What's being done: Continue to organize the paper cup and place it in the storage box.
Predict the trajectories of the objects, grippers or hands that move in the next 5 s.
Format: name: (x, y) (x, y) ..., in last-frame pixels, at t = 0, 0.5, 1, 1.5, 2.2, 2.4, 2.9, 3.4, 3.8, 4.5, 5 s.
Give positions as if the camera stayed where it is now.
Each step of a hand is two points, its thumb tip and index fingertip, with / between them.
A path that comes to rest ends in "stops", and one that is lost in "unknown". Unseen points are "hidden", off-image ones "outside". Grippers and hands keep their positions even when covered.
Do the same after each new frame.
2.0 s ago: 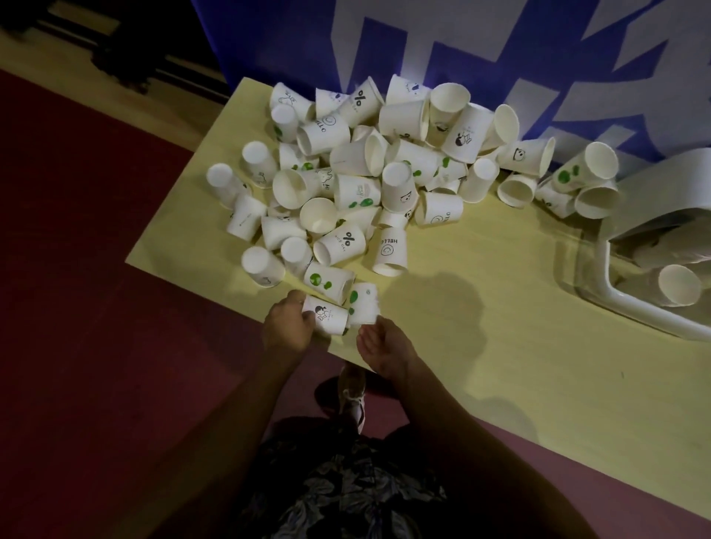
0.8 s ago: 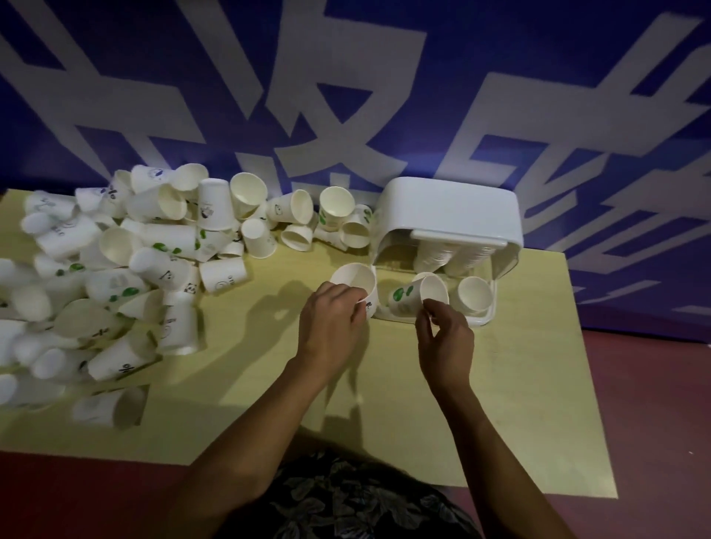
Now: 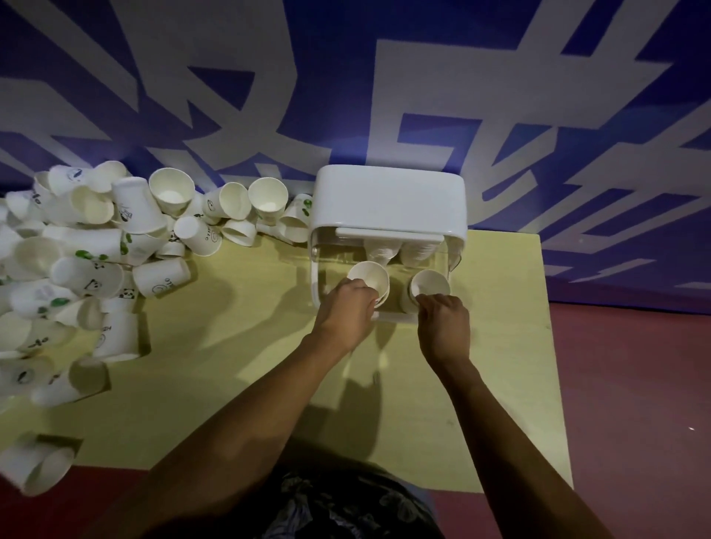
paper cup with percent sign: (71, 382) (71, 382) (71, 382) (63, 435) (67, 378) (107, 343) (286, 305) (431, 288) (426, 289) stops
paper cup with blue logo: (1, 377) (1, 377) (1, 377) (14, 372) (35, 363) (58, 356) (221, 309) (363, 269) (370, 282) stops
left hand: (368, 297)/(373, 301) (323, 301)/(330, 298) (82, 340)/(98, 334) outside outside/(4, 334) (23, 398)/(46, 316) (205, 311)/(210, 314) (358, 287)/(361, 292) (362, 296)/(366, 302) (256, 287)/(263, 283) (146, 282)/(139, 287)
right hand: (433, 317)/(422, 312) (367, 313)/(365, 301) (117, 383)/(121, 374) (58, 422)/(71, 432) (43, 383)/(45, 404) (70, 361)/(76, 372) (273, 318)/(271, 331) (424, 307)/(419, 302) (423, 315)/(414, 316) (310, 296)/(307, 290) (245, 231)/(248, 209)

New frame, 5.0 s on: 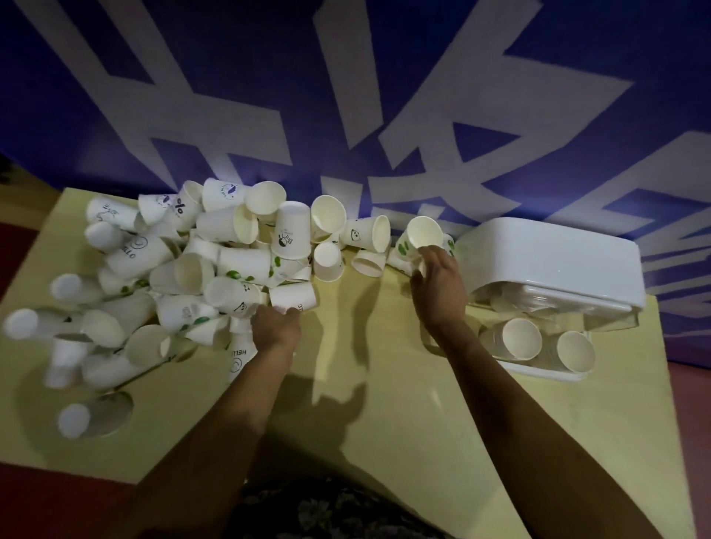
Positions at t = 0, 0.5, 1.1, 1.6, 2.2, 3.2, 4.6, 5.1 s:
paper cup with smiley print: (293, 297) (312, 295) (444, 302) (540, 331) (525, 335) (525, 335) hidden hidden
paper cup with green leaves: (418, 239) (411, 245) (502, 311) (596, 347) (575, 350) (575, 350) hidden hidden
paper cup with HELLO print: (243, 358) (243, 358) (243, 358) (243, 358) (243, 358) (244, 356) (541, 330) (524, 333)
paper cup with green print: (439, 259) (439, 259) (439, 259) (439, 259) (439, 259) (435, 250) (608, 351) (578, 349)
left hand: (292, 309)/(278, 312) (302, 301)/(303, 304) (451, 320)/(452, 321) (552, 355)/(550, 351) (527, 347)/(530, 344) (254, 360)/(236, 369) (546, 355)/(549, 352) (534, 349)/(534, 345)
right hand: (416, 274)/(420, 251) (410, 255)/(409, 250) (517, 339)/(515, 338) (607, 375)/(598, 374) (566, 366)/(561, 361) (422, 255)/(424, 263) (617, 372)/(607, 366) (580, 374)/(572, 373)

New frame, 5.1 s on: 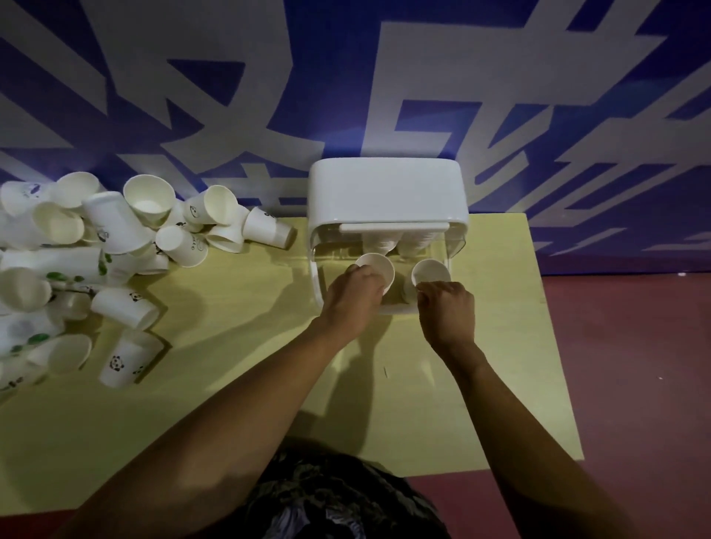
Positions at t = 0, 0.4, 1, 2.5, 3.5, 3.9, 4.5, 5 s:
white paper cup: (61, 352) (61, 352) (61, 353) (241, 304) (381, 276) stops
paper cup with panda: (130, 358) (130, 358) (130, 358) (310, 306) (433, 277) stops
paper cup with green dots: (27, 331) (27, 331) (27, 331) (27, 331) (27, 331) (27, 331) (260, 393) (209, 430)
left hand: (376, 286)/(381, 283) (243, 312)/(250, 314) (57, 371)/(27, 366) (203, 305)/(215, 305) (362, 274)/(363, 271) (339, 291)/(340, 290) (131, 421)/(135, 401) outside/(3, 471)
right hand: (430, 300)/(422, 301) (327, 312)/(321, 311) (160, 345)/(160, 339) (304, 325)/(301, 320) (432, 295)/(426, 299) (398, 310)/(396, 309) (258, 398)/(280, 400) (219, 419)/(229, 400)

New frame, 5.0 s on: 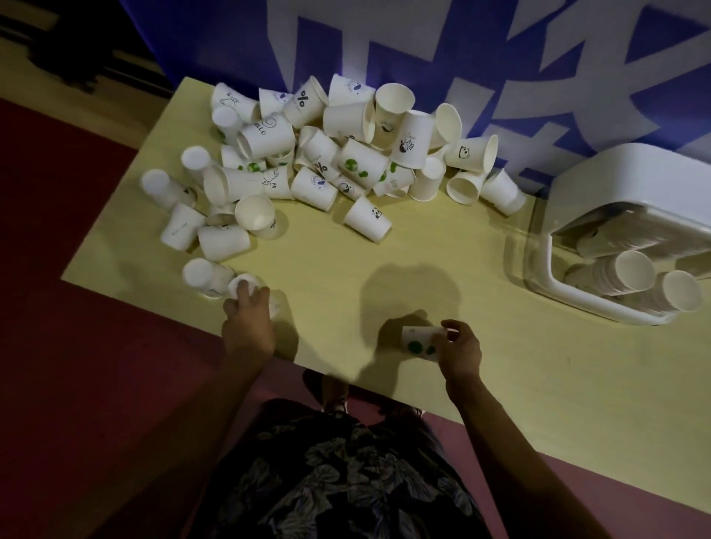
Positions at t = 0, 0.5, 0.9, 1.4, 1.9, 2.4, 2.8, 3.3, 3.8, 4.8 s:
paper cup with yellow star: (251, 293) (321, 294) (472, 271) outside (691, 268) (651, 273) (638, 272) stops
paper cup with green dots: (423, 342) (438, 320) (519, 305) (708, 300) (699, 288) (675, 290) stops
paper cup with panda: (368, 220) (368, 220) (368, 220) (368, 220) (368, 220) (368, 220) (368, 220) (374, 217) (394, 225) (513, 244)
white paper cup: (503, 192) (503, 192) (503, 192) (503, 192) (503, 192) (503, 192) (503, 192) (503, 192) (491, 191) (600, 250)
left hand: (259, 326)/(263, 304) (300, 287)/(309, 275) (435, 260)/(444, 260) (648, 247)/(665, 247) (650, 258)/(662, 258) (637, 263)/(637, 265) (501, 247)/(494, 242) (387, 212)/(366, 195) (395, 205)/(393, 204) (523, 246)/(524, 242)
right hand: (438, 336)/(444, 324) (451, 319)/(453, 314) (532, 314)/(534, 307) outside outside (687, 307)/(684, 306) (609, 271)/(603, 264) (514, 218)/(513, 200) (495, 195)/(497, 174) (626, 263)/(623, 260)

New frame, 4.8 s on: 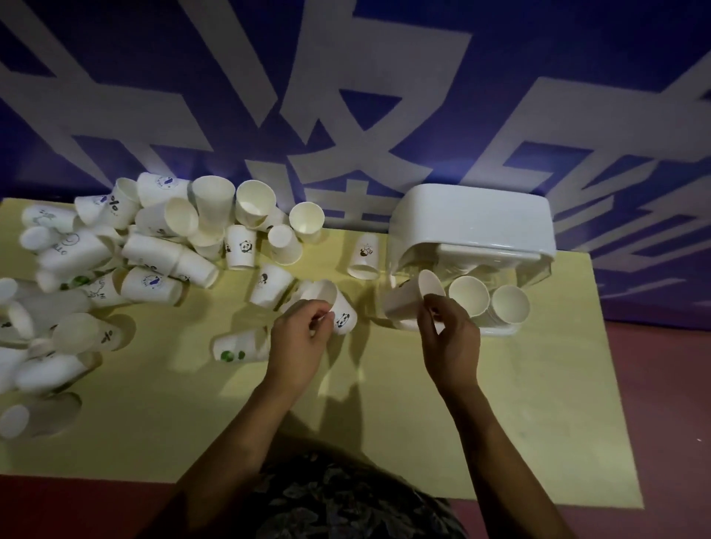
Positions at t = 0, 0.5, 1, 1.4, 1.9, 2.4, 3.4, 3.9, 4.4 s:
paper cup with panda: (332, 308) (466, 284) (467, 295) (467, 294) (467, 294) (467, 294) (467, 294) hidden hidden
white paper cup: (412, 295) (539, 300) (510, 301) (511, 303) (511, 303) (511, 303) (511, 303) hidden hidden
paper cup with black cartoon: (270, 287) (270, 287) (270, 287) (270, 287) (270, 287) (339, 373) (427, 290) (471, 286) (470, 296)
paper cup with green dots: (240, 347) (240, 347) (240, 347) (240, 347) (308, 452) (323, 431) (483, 325) (536, 300) (526, 299)
left hand: (329, 315)/(330, 310) (470, 304)/(474, 303) (471, 309)/(470, 313) (406, 305)/(410, 303) (242, 349)/(249, 343) (324, 378)/(344, 346) (428, 303)/(432, 300) (477, 305)/(481, 308) (477, 304)/(478, 301)
right hand: (424, 308)/(422, 306) (543, 320)/(539, 310) (514, 326)/(501, 326) (459, 325)/(454, 318) (324, 435)/(346, 408) (358, 416)/(353, 390) (490, 331)/(485, 324) (527, 318)/(519, 312) (512, 317)/(507, 308)

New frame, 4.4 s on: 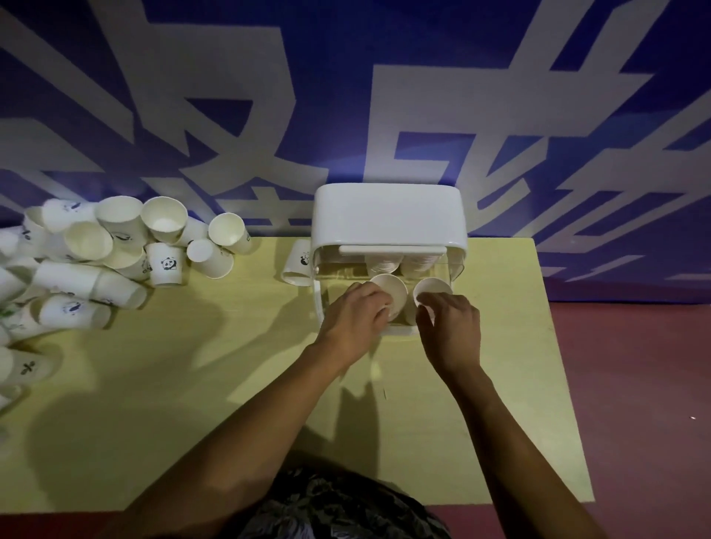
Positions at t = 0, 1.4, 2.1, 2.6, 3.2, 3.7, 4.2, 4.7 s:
paper cup with black lettering: (209, 258) (209, 258) (215, 290) (283, 347) (373, 291) (387, 287) (386, 295) (385, 293)
paper cup with panda: (299, 262) (288, 270) (284, 285) (314, 262) (441, 288) (446, 292) (434, 290) (431, 296)
left hand: (383, 304)/(388, 300) (209, 284)/(198, 243) (207, 288)/(197, 271) (279, 354)/(289, 298) (368, 297)/(371, 303) (389, 304)/(389, 309) (368, 306)/(374, 298) (169, 308)/(170, 294)
right hand: (424, 314)/(420, 305) (279, 284)/(282, 281) (279, 305)/(272, 300) (313, 293)/(312, 300) (446, 307)/(444, 299) (444, 315)/(438, 312) (410, 309)/(406, 297) (260, 310)/(253, 301)

